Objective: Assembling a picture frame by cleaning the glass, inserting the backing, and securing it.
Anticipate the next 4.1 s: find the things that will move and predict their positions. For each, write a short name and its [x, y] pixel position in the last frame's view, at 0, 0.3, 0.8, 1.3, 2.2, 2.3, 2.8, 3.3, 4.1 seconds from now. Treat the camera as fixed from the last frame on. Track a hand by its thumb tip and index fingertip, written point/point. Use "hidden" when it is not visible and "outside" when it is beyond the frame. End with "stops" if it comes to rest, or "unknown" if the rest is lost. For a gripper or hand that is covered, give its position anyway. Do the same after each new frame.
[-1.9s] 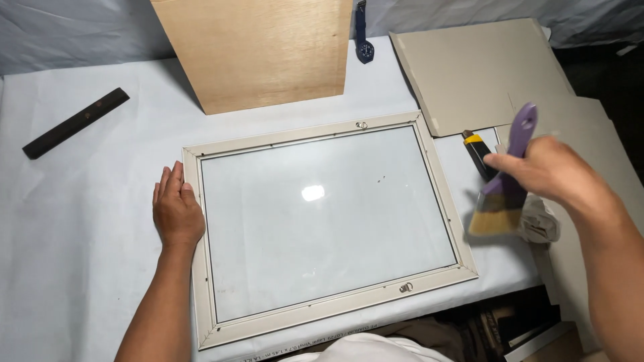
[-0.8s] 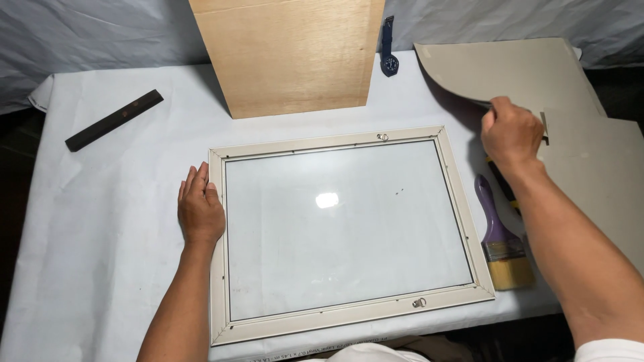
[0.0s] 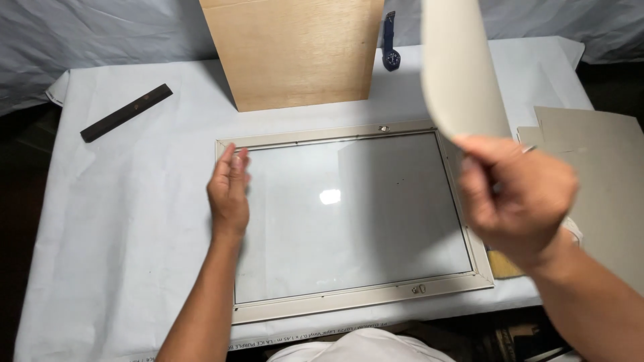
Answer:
taped beige cardboard sheet: [465, 85] [365, 205] [346, 222] [351, 211] [342, 208] [343, 210] [342, 213] [343, 210] [338, 213]
left hand: [237, 160]/[234, 145] [235, 192]/[273, 178] [252, 231]/[247, 209] [246, 232]/[238, 210] [309, 210]/[288, 179] [324, 199]/[313, 170] [280, 186]/[259, 160] [281, 183]/[270, 165] [337, 289]/[328, 196]
right hand: [473, 157]/[462, 141] [296, 291]/[289, 297] [448, 220]/[470, 200] [483, 205]/[479, 211] [366, 202]/[371, 177] [333, 198]/[330, 174] [380, 171]/[390, 145] [392, 163]/[402, 144] [338, 283]/[333, 204]

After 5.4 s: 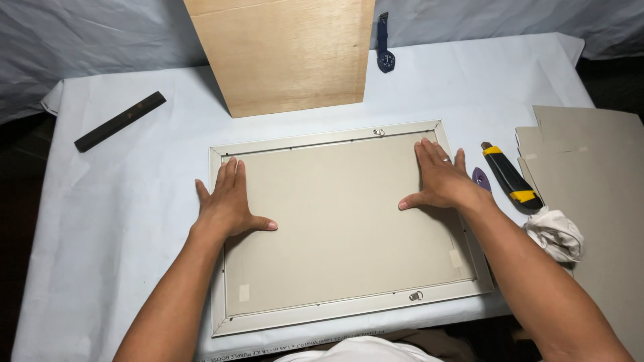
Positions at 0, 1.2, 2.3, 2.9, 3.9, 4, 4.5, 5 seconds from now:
plywood backing board: [287, 45] [272, 11] [309, 215] [342, 243] [342, 224] stops
left hand: [275, 228]/[241, 165] [217, 44]/[203, 41] [244, 140]/[247, 137] [235, 269]/[218, 254] [247, 237]/[213, 225] [249, 240]/[214, 225] [251, 241]/[220, 224] [249, 233]/[234, 214]
right hand: [396, 206]/[418, 146] [414, 255]/[430, 219] [437, 227]/[431, 206] [473, 241]/[463, 218] [450, 222]/[472, 198] [445, 224]/[470, 200] [440, 230]/[465, 207] [385, 223]/[402, 191]

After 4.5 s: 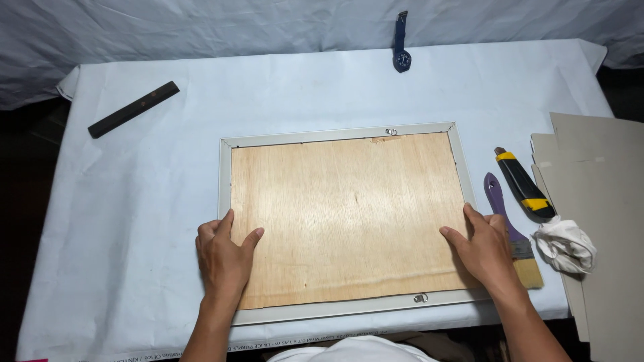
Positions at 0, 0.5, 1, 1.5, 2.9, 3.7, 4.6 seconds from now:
left hand: [259, 233]/[229, 216] [258, 225]/[243, 207] [331, 259]/[314, 222] [435, 286]/[437, 242] [435, 272]/[446, 252] [432, 272]/[440, 260] [436, 278]/[440, 260]
right hand: [444, 229]/[469, 208] [391, 220]/[408, 190] [384, 260]/[390, 222] [468, 288]/[472, 284] [437, 292]/[439, 281] [469, 276]/[474, 268] [469, 276]/[474, 268]

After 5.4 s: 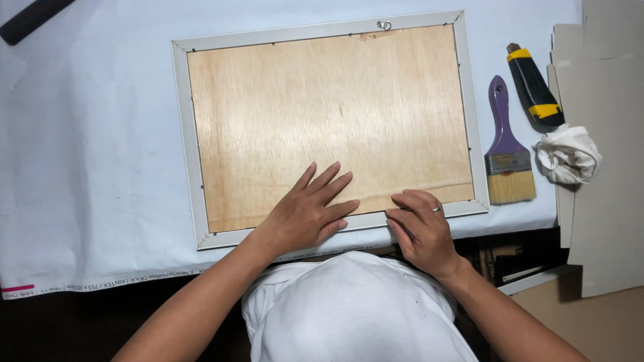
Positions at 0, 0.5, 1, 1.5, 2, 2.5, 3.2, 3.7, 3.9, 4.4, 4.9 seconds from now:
left hand: [348, 222]/[358, 204] [291, 172]/[297, 156] [271, 204]/[258, 189] [300, 206]/[289, 184] [347, 192]/[336, 148] [359, 188]/[336, 144] [307, 80]/[275, 42] [305, 80]/[276, 43] [305, 81]/[276, 45] [306, 82]/[278, 48] [308, 84]/[279, 51]
right hand: [387, 216]/[386, 211] [374, 216]/[371, 204] [285, 223]/[286, 224] [329, 222]/[320, 213] [378, 220]/[367, 204] [333, 117]/[346, 79] [328, 77]/[359, 32] [326, 74]/[356, 34] [326, 74]/[356, 35] [328, 78]/[355, 41] [330, 78]/[355, 42]

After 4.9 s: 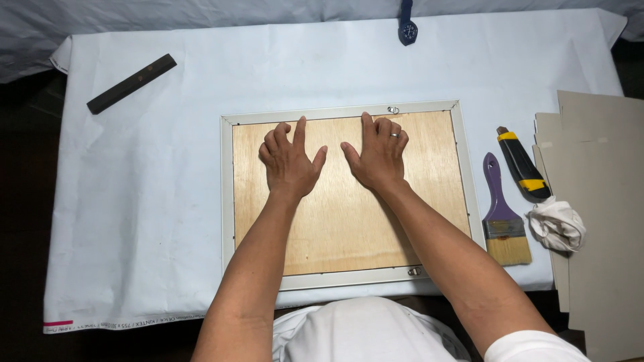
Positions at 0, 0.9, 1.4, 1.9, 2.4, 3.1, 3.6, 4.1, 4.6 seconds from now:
left hand: [325, 148]/[302, 123] [264, 142]/[231, 126] [264, 136]/[241, 118] [263, 136]/[240, 120] [238, 159]/[234, 162] [240, 207]/[237, 207] [243, 232]/[241, 237] [320, 258]/[316, 252] [323, 263]/[320, 269]
right hand: [343, 144]/[364, 118] [419, 128]/[445, 108] [422, 125]/[449, 107] [423, 125]/[448, 107] [461, 146]/[466, 148] [465, 194]/[469, 194] [470, 215]/[470, 217] [389, 259]/[388, 255] [389, 260]/[393, 264]

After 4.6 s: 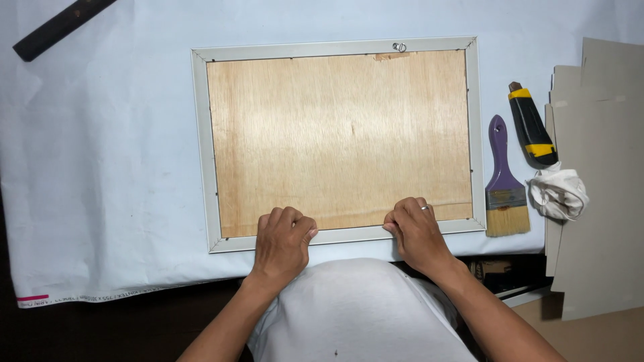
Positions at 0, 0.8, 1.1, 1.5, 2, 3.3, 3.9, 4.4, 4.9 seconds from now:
left hand: [315, 227]/[311, 231] [229, 237]/[229, 230] [223, 234]/[222, 234] [222, 235]/[223, 237] [214, 191]/[209, 204] [214, 107]/[203, 113] [194, 101]/[192, 98] [226, 67]/[221, 57] [227, 58]/[224, 58]
right hand: [385, 222]/[389, 226] [467, 216]/[468, 213] [468, 215]/[468, 214] [468, 213]/[468, 213] [481, 166]/[489, 176] [476, 103]/[497, 113] [475, 84]/[479, 90] [461, 59]/[464, 50] [471, 50]/[472, 43]

